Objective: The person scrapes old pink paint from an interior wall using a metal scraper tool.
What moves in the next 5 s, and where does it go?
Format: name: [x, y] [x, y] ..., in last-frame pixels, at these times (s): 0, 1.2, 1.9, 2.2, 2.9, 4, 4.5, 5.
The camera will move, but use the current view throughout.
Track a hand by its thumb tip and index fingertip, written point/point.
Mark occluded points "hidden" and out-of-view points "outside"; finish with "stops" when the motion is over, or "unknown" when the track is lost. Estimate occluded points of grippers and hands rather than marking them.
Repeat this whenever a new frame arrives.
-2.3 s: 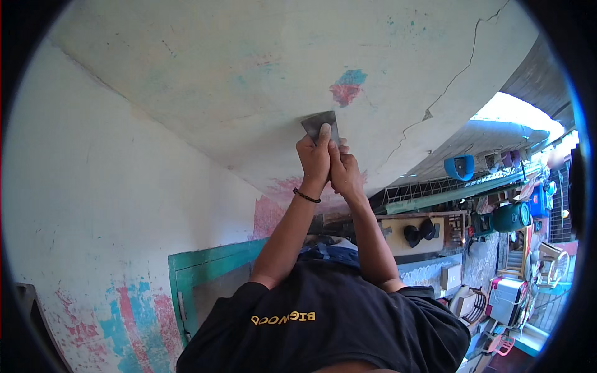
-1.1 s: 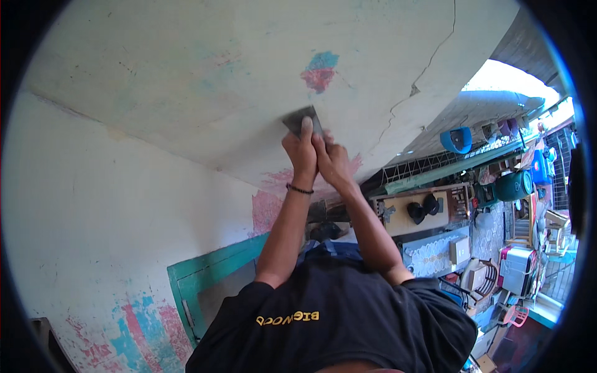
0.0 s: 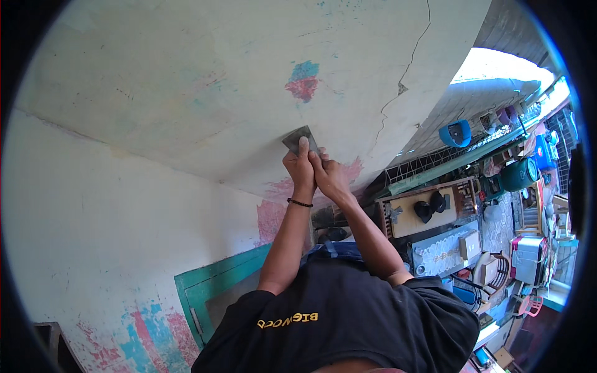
metal paint scraper: [305, 147] [303, 145] [299, 137] [300, 141] [298, 132] [307, 144] [301, 129] [299, 140]
left hand: [303, 135]/[311, 140] [301, 132]/[309, 139] [297, 126]/[307, 133] [298, 129]/[308, 135] [296, 124]/[307, 131] [300, 131]/[312, 138] [296, 118]/[309, 126] [295, 126]/[304, 130]

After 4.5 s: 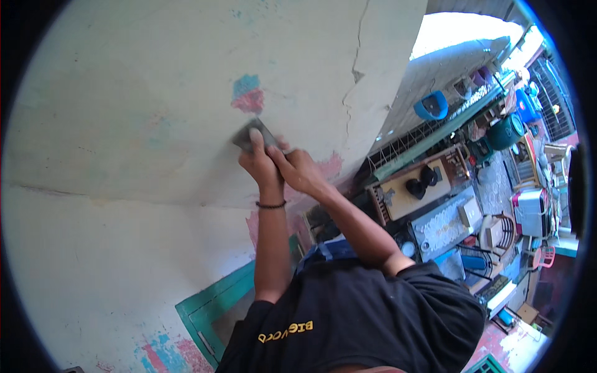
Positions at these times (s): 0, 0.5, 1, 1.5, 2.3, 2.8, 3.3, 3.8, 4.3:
metal paint scraper: [260, 141] [261, 152] [271, 152] [268, 156] [272, 154] [272, 152] [273, 153] [271, 143] [278, 150]
left hand: [251, 132]/[266, 136] [253, 140]/[264, 140] [261, 140]/[271, 139] [257, 139]/[269, 141] [261, 139]/[275, 144] [261, 134]/[274, 140] [264, 137]/[274, 141] [262, 128]/[275, 135] [268, 129]/[282, 136]
right hand: [271, 152]/[282, 173] [276, 165]/[287, 181] [296, 178]/[291, 159] [293, 180]/[288, 162] [296, 182]/[290, 164] [295, 177]/[291, 160] [296, 180]/[291, 163] [295, 175]/[292, 158] [299, 176]/[297, 159]

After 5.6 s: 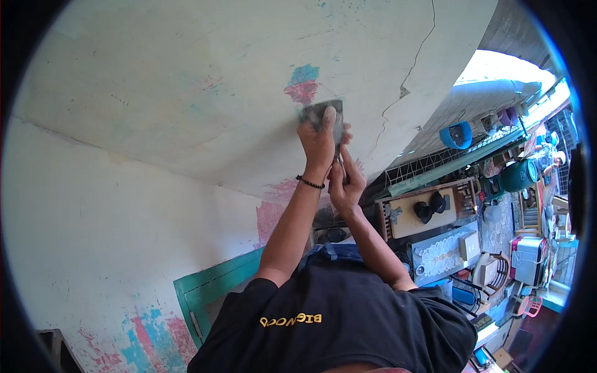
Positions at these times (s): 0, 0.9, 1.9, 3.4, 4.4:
metal paint scraper: [330, 129] [332, 139] [329, 139] [332, 134] [331, 141]
left hand: [331, 109]/[337, 120] [329, 120]/[336, 129] [330, 120]/[336, 128] [335, 116]/[340, 124] [332, 122]/[338, 131]
right hand: [336, 166]/[342, 148] [335, 177]/[342, 155] [335, 176]/[341, 156] [337, 173]/[344, 152] [336, 179]/[343, 158]

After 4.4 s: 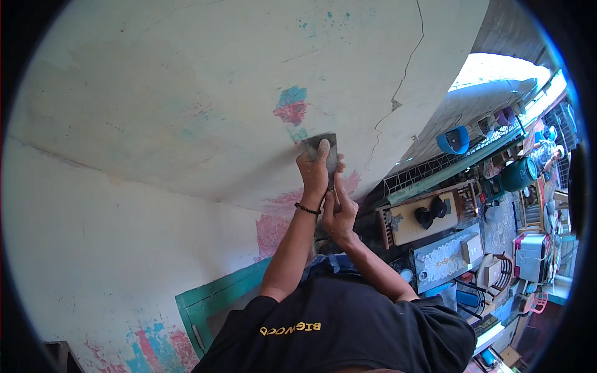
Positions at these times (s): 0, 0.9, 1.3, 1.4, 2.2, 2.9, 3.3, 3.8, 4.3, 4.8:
metal paint scraper: [326, 158] [326, 158] [326, 157] [327, 155] [324, 153] [324, 142] [323, 151] [320, 142] [320, 142] [320, 153]
left hand: [326, 138]/[332, 147] [325, 136]/[332, 144] [326, 137]/[332, 146] [326, 136]/[333, 146] [324, 137]/[332, 144] [321, 126]/[330, 132] [321, 131]/[329, 138] [320, 126]/[328, 136] [317, 127]/[326, 135] [318, 136]/[327, 145]

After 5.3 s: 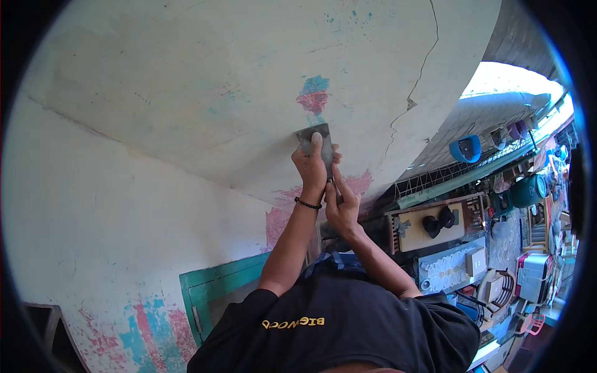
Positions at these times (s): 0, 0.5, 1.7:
metal paint scraper: [320, 149] [310, 150] [310, 142]
left hand: [316, 133]/[325, 141] [306, 133]/[315, 142] [306, 126]/[315, 133]

